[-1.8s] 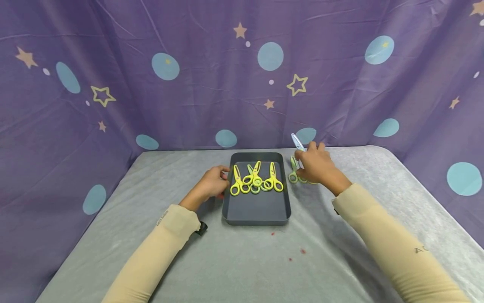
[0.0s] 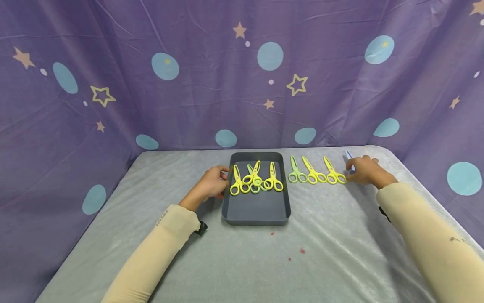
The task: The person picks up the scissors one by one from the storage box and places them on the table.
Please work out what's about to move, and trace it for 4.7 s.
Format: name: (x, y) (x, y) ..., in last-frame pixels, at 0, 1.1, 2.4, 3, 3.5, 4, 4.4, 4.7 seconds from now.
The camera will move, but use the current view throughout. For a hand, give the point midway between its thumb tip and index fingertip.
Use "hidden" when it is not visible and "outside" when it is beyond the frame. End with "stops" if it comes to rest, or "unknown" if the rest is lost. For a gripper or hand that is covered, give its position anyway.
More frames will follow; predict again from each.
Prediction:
light blue scissors: (352, 162) (351, 170) (352, 176) stops
right hand: (341, 176) (339, 177) (287, 165) (259, 171) (247, 173) (241, 179) (240, 187) (241, 188)

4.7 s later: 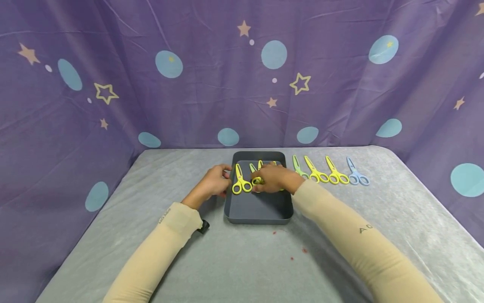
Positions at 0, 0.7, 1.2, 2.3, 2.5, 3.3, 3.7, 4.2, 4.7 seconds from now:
yellow scissors: (260, 173) (262, 171) (261, 172) (266, 160) (268, 160) (289, 159) (298, 162) (312, 169) (313, 181)
right hand: (245, 185) (248, 184) (252, 187) (256, 179) (260, 178) (278, 178) (289, 182) (302, 189) (304, 198)

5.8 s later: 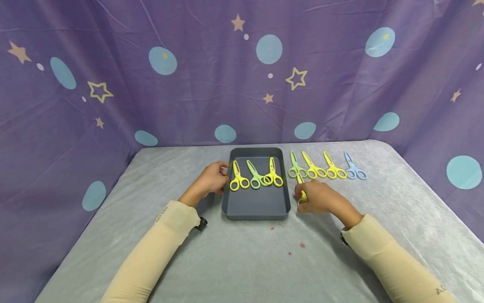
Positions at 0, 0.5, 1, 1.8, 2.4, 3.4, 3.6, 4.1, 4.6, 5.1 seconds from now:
yellow scissors: (303, 192) (303, 193) (304, 194) (300, 182) stops
yellow scissors: (272, 173) (272, 173) (272, 173) (272, 173) (272, 173) (272, 173) (265, 170) (257, 170) stops
light green scissors: (256, 175) (256, 175) (256, 175) (256, 175) (256, 175) (256, 175) (256, 175) (250, 179) (251, 184) (251, 184)
right hand: (294, 205) (292, 208) (290, 196) (272, 166) (248, 166) (239, 180) (236, 184) (243, 181) (251, 180) (253, 186)

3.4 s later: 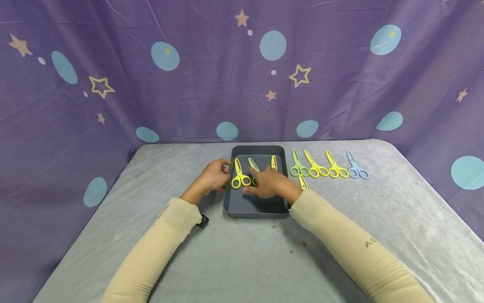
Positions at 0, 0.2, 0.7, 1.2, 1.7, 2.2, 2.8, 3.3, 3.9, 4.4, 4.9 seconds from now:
yellow scissors: (274, 166) (272, 168) (263, 167) (263, 167) (262, 167) (260, 168) (260, 165) (260, 161) (271, 160) (287, 159) (312, 164)
light green scissors: (255, 168) (255, 168) (252, 177) (253, 182) stops
right hand: (240, 178) (238, 182) (245, 179) (252, 178) (254, 184) (251, 184) (251, 185) (252, 181) (263, 178) (278, 179) (299, 183)

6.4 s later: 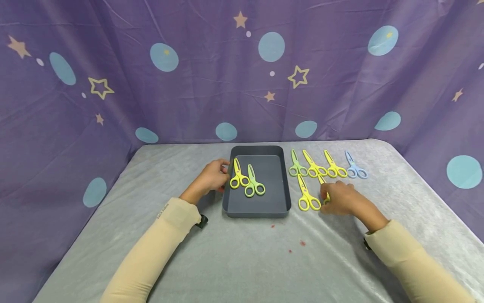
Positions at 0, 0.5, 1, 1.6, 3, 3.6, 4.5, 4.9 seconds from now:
right hand: (318, 206) (314, 198) (295, 177) (272, 169) (238, 184) (238, 191) (241, 188) (244, 189)

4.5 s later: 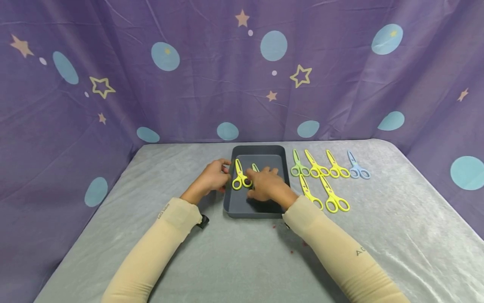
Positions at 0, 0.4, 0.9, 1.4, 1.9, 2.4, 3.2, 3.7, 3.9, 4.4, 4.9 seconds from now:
light green scissors: (257, 174) (261, 174) (261, 166) (262, 165) (264, 166) (272, 164) (294, 163) (308, 162) (314, 163) (328, 168) (343, 175)
right hand: (243, 188) (245, 189) (248, 186) (251, 184) (256, 186) (263, 184) (284, 182) (296, 182) (302, 183) (316, 187) (332, 193)

